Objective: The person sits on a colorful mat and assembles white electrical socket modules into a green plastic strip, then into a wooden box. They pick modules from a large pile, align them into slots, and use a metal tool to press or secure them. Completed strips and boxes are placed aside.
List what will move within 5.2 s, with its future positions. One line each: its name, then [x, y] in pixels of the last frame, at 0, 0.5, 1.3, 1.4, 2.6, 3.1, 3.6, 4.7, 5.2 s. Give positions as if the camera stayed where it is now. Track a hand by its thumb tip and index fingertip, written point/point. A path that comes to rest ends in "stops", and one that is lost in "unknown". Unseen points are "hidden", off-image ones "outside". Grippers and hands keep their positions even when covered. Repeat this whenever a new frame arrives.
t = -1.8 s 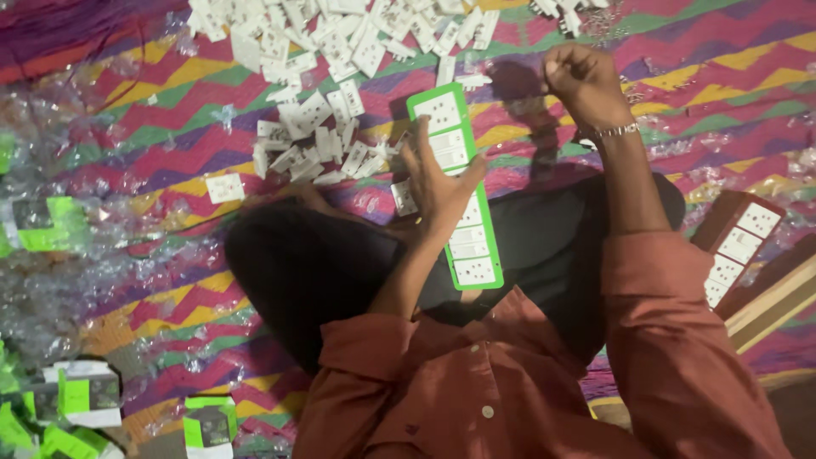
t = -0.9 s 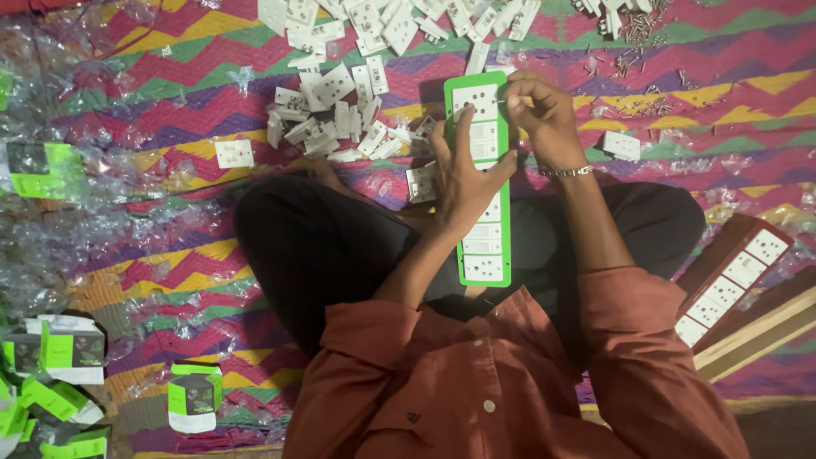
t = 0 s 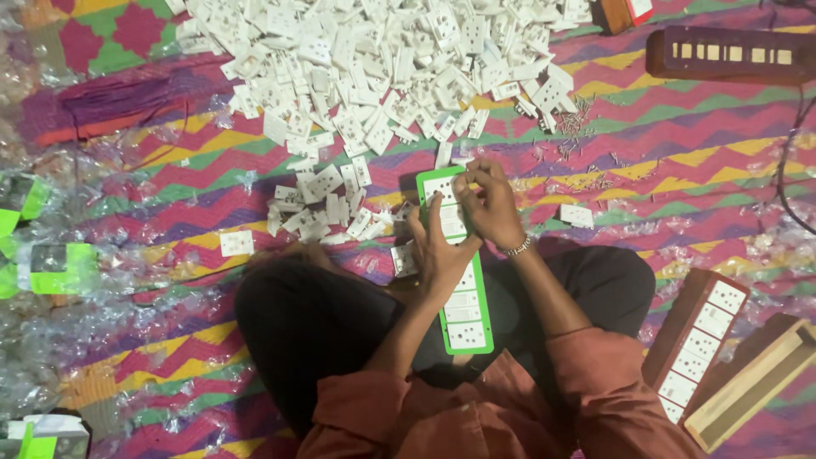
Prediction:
green faceplate with white sockets: [456, 260] [459, 268] [461, 273] [463, 274] [446, 275] [449, 275] [450, 278] [450, 276] [448, 286]
left hand: [482, 235]/[437, 194] [483, 237]/[439, 196] [486, 241]/[441, 200] [486, 241]/[443, 200] [450, 225]/[448, 200] [455, 226]/[451, 198] [458, 226]/[455, 198] stops
right hand: [460, 190]/[460, 185] [461, 188]/[463, 190] [460, 199]/[457, 193] [460, 199]/[459, 194] [595, 153]/[602, 149] [554, 156]/[565, 157] [549, 152]/[565, 163] [501, 184]/[501, 181] [467, 207]/[471, 203]

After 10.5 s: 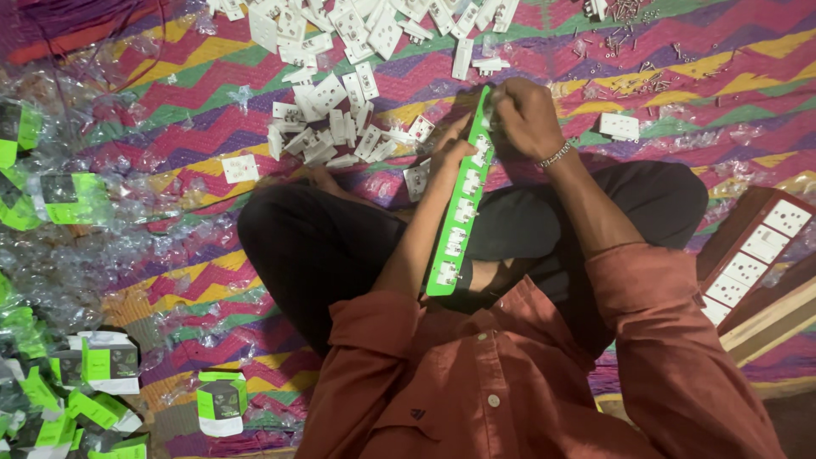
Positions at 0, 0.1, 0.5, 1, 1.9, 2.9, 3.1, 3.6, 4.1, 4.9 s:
green faceplate with white sockets: [463, 195] [462, 194] [462, 195] [461, 198] [454, 202] [473, 175] [499, 173] [698, 214] [786, 256] outside
left hand: [471, 149]/[476, 114] [471, 148]/[474, 113] [471, 148]/[476, 113] [472, 146]/[475, 112] [454, 141]/[458, 107] [457, 147]/[410, 112] [408, 135]/[398, 117] [402, 131]/[411, 123] [402, 134]/[414, 129] [402, 137]/[415, 134]
right hand: [496, 99]/[498, 102] [493, 105]/[500, 104] [490, 99]/[500, 98] [489, 106]/[494, 102] [472, 116]/[477, 103] [487, 214]/[484, 207] [519, 216]/[508, 202] [689, 250]/[682, 229] [766, 293]/[764, 268] outside/[783, 329]

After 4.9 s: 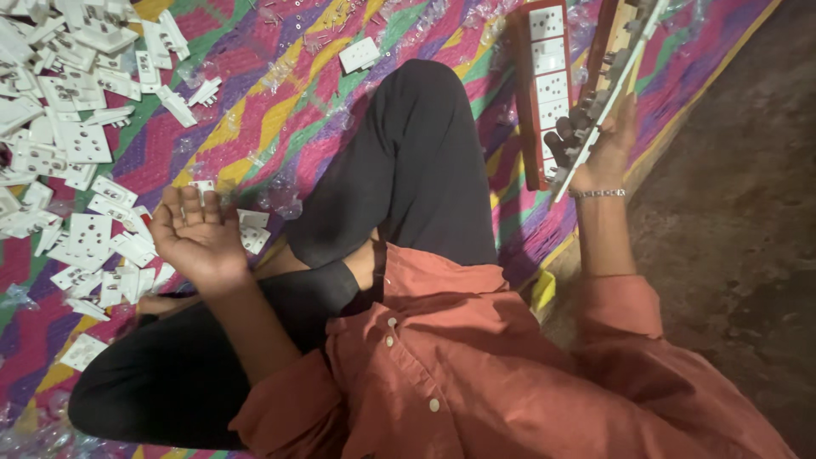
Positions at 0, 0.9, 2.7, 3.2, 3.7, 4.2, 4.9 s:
green faceplate with white sockets: [615, 83] [460, 144] [625, 90] [620, 82] stops
left hand: [160, 211]/[172, 196] [474, 121]/[425, 55] [80, 313]/[69, 312] unknown
right hand: [638, 95]/[591, 107] [491, 161]/[485, 166] [642, 65]/[634, 76] [652, 84]/[644, 100] [654, 96]/[660, 101] [462, 93]/[467, 84] [278, 213]/[278, 204]

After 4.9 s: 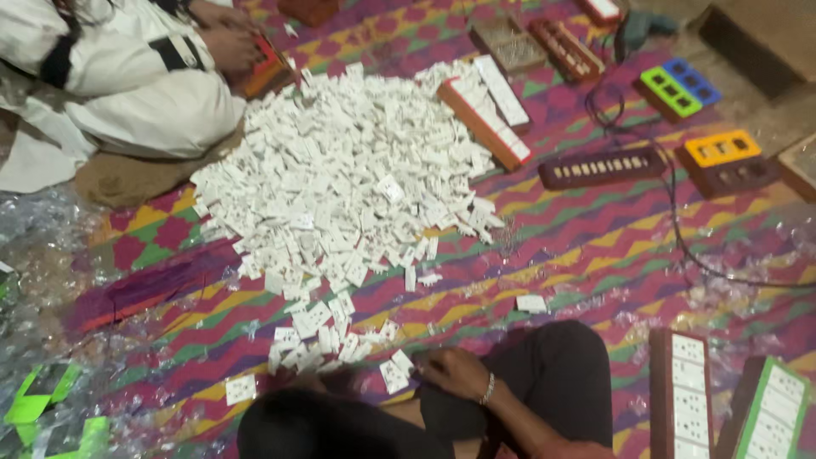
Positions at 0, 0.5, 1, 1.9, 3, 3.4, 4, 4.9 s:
purple slotted faceplate: [603, 166] [603, 166] [603, 166] [603, 166] [520, 201] [426, 305] [420, 315] [421, 317]
long wooden box: [602, 172] [602, 172] [602, 172] [602, 172] [523, 211] [429, 319] [428, 330] [433, 325]
left hand: [323, 318]/[316, 305] [377, 351]/[370, 338] [397, 367]/[391, 356] [466, 391]/[464, 385] [415, 353]/[410, 346] [392, 354]/[388, 343] [402, 372]/[396, 317] [388, 344]/[394, 309]
right hand: [421, 372]/[422, 367] [420, 374]/[420, 367] [419, 376]/[421, 369] [514, 254]/[517, 248] [508, 264]/[499, 251] [404, 373]/[398, 365] [474, 331]/[448, 281] [474, 332]/[461, 288]

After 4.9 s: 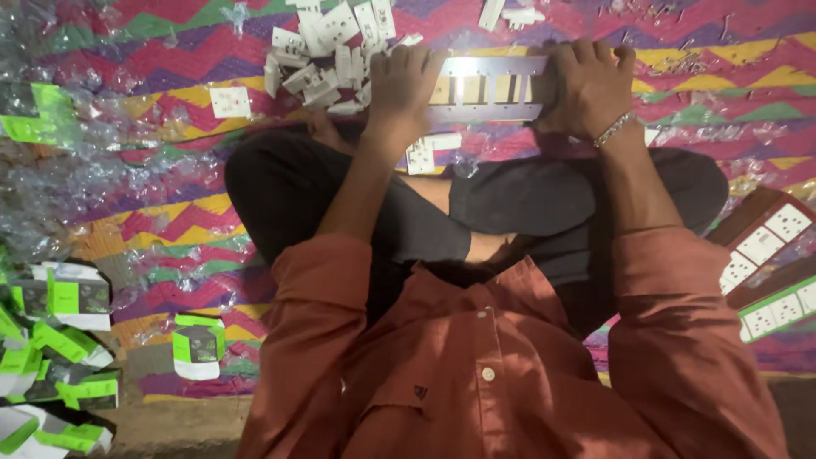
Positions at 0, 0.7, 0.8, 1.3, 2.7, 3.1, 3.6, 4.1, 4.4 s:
purple slotted faceplate: [495, 89] [511, 68] [513, 80] [513, 40] outside outside [432, 1] outside outside
long wooden box: [495, 98] [505, 82] [507, 90] [485, 86] stops
white socket module: hidden hidden hidden hidden outside [422, 40] [413, 45] [363, 51] [376, 47]
left hand: [418, 99]/[442, 51] [433, 94]/[448, 32] [435, 105]/[455, 41] [412, 19]/outside outside [350, 41]/outside [350, 33]/outside [352, 47]/[347, 10] [355, 18]/outside
right hand: [540, 119]/[556, 48] [564, 109]/[588, 32] [560, 121]/[577, 43] [568, 96]/[606, 15] outside [428, 76]/[422, 77] [415, 77]/[411, 99] [450, 111]/[463, 106] [629, 22]/[642, 20]

